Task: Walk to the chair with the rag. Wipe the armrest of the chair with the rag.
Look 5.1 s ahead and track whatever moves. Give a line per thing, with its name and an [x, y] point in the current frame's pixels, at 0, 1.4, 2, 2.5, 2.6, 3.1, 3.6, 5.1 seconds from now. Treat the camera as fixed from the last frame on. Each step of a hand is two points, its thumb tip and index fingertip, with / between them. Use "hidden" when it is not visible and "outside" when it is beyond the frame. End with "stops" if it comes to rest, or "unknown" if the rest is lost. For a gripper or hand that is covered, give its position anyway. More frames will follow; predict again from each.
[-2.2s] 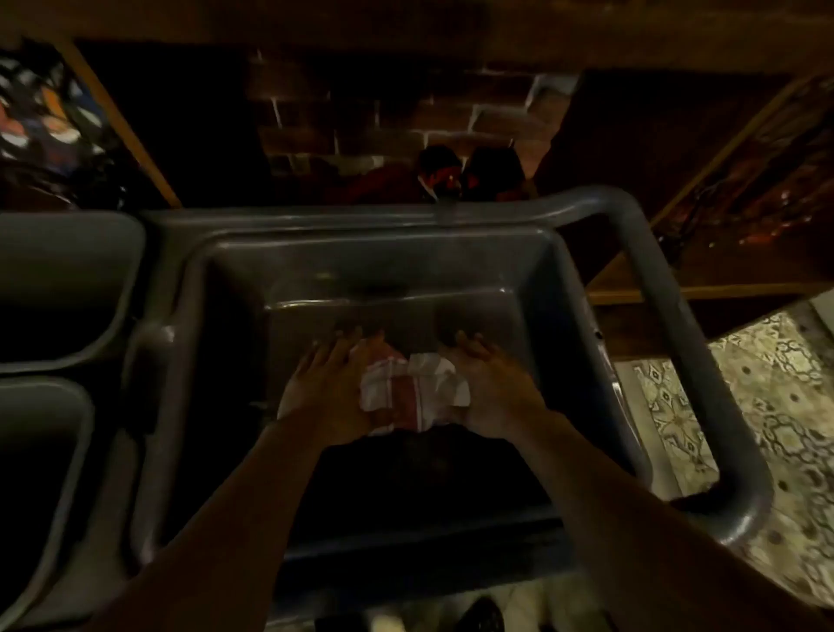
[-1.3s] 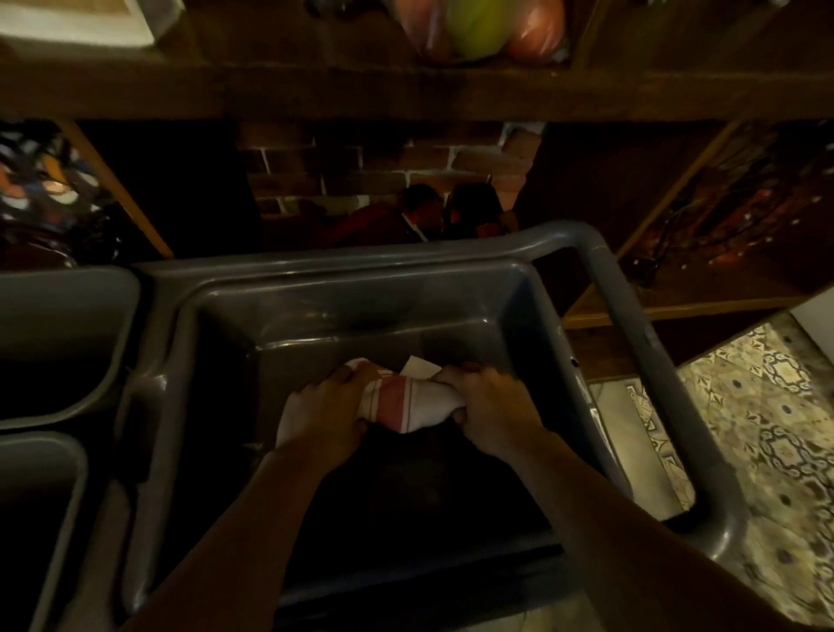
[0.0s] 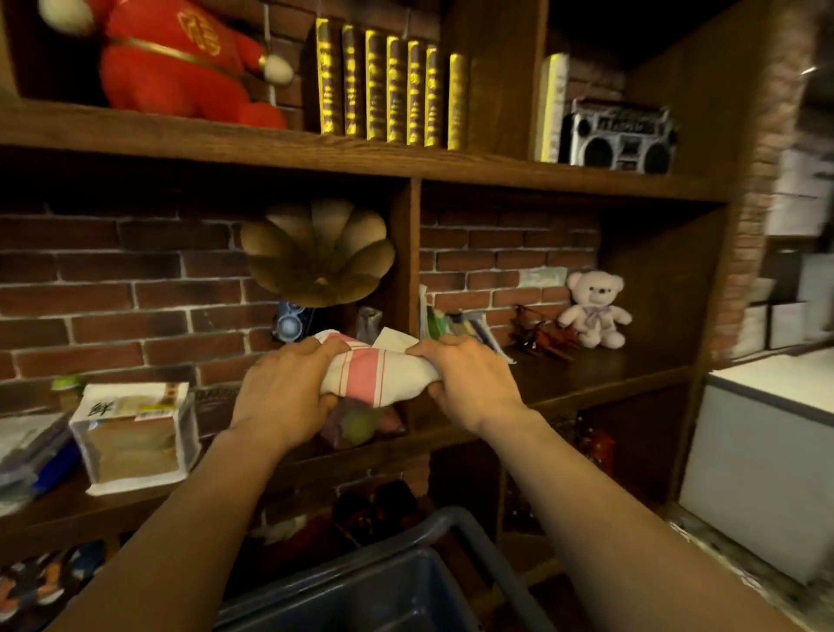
white rag with pink stripes: [371, 371] outside outside outside outside outside outside outside
left hand: [340, 398]/[349, 340] outside outside outside outside outside outside outside
right hand: [429, 384]/[407, 347] outside outside outside outside outside outside outside

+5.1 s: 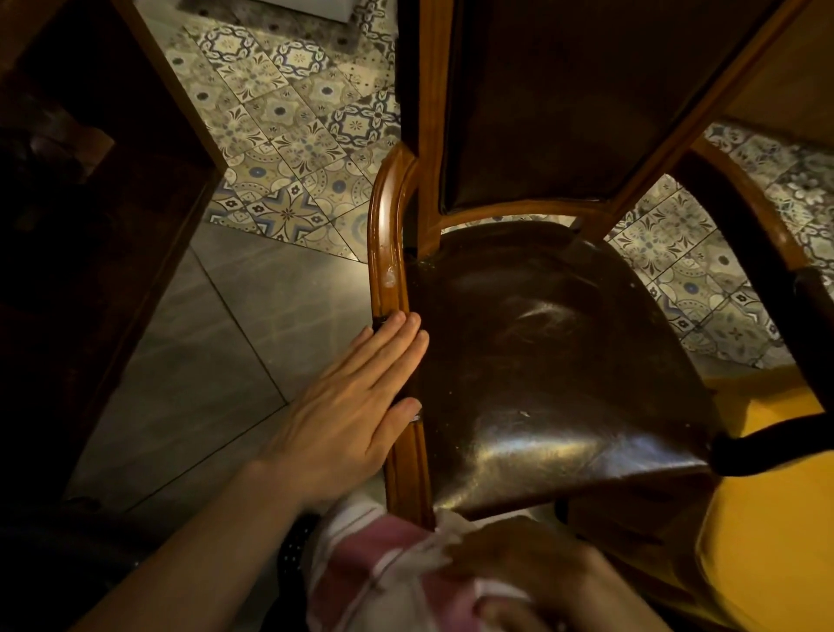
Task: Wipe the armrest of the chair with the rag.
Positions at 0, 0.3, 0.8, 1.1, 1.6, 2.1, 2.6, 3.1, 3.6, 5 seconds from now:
white rag with pink stripes: [397, 573] [631, 343] [364, 269] [364, 196] [366, 188] [364, 265] [364, 219] [364, 184] [542, 178] outside
left hand: [413, 392]/[420, 333] [416, 393]/[421, 332] [433, 409]/[420, 332] [436, 412]/[423, 334] [433, 406]/[422, 326] [439, 416]/[426, 335] [439, 415]/[425, 331] [395, 291]/[382, 202] [498, 220]/[539, 166] outside
right hand: [451, 465]/[442, 452] [712, 333]/[660, 347] [391, 294]/[369, 272] [388, 206]/[369, 183] [394, 222]/[374, 173] [404, 300]/[377, 268] [392, 244]/[362, 213] [388, 226]/[380, 191] [527, 175]/[557, 112] outside

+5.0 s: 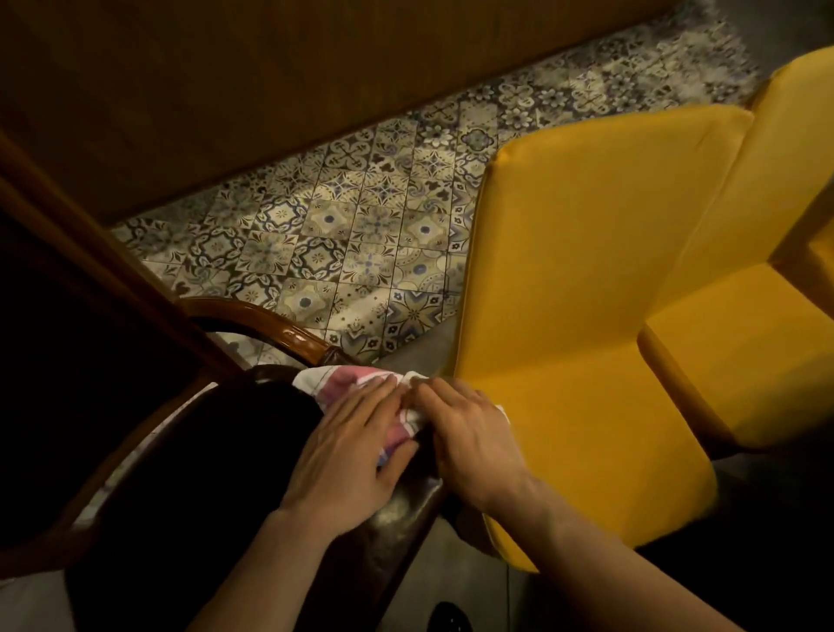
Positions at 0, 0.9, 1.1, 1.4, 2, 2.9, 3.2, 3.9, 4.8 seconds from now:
white rag with pink stripes: [384, 404] [438, 440] [448, 451] [424, 438] [404, 424] [417, 409] [390, 274] [217, 326] [306, 354]
left hand: [413, 440]/[405, 379] [377, 383]/[372, 343] [382, 390]/[373, 344] [381, 387]/[374, 347] [379, 386]/[374, 348] [379, 387]/[372, 347] [380, 388]/[370, 347] [386, 394]/[375, 353] [380, 418]/[381, 378]
right hand: [418, 431]/[404, 395] [444, 483]/[435, 425] [464, 492]/[459, 441] [429, 457]/[428, 413] [395, 432]/[401, 393] [430, 405]/[436, 386] [400, 281]/[409, 261] [243, 319]/[227, 297] [327, 352]/[316, 331]

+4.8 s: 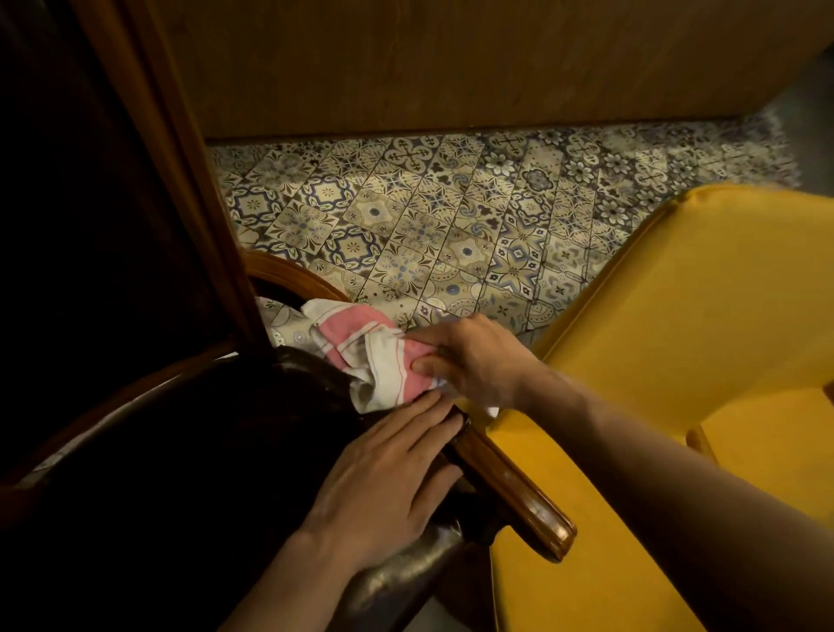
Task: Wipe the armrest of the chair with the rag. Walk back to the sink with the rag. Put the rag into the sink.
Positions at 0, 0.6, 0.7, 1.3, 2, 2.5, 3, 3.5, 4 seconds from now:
white rag with pink stripes: [378, 356] [503, 426] [532, 422] hidden hidden hidden hidden hidden hidden
left hand: [462, 465]/[465, 412] [477, 446]/[493, 379] [493, 443]/[512, 376] unknown
right hand: [406, 361]/[394, 331] [513, 480]/[525, 374] [560, 491]/[554, 376] unknown

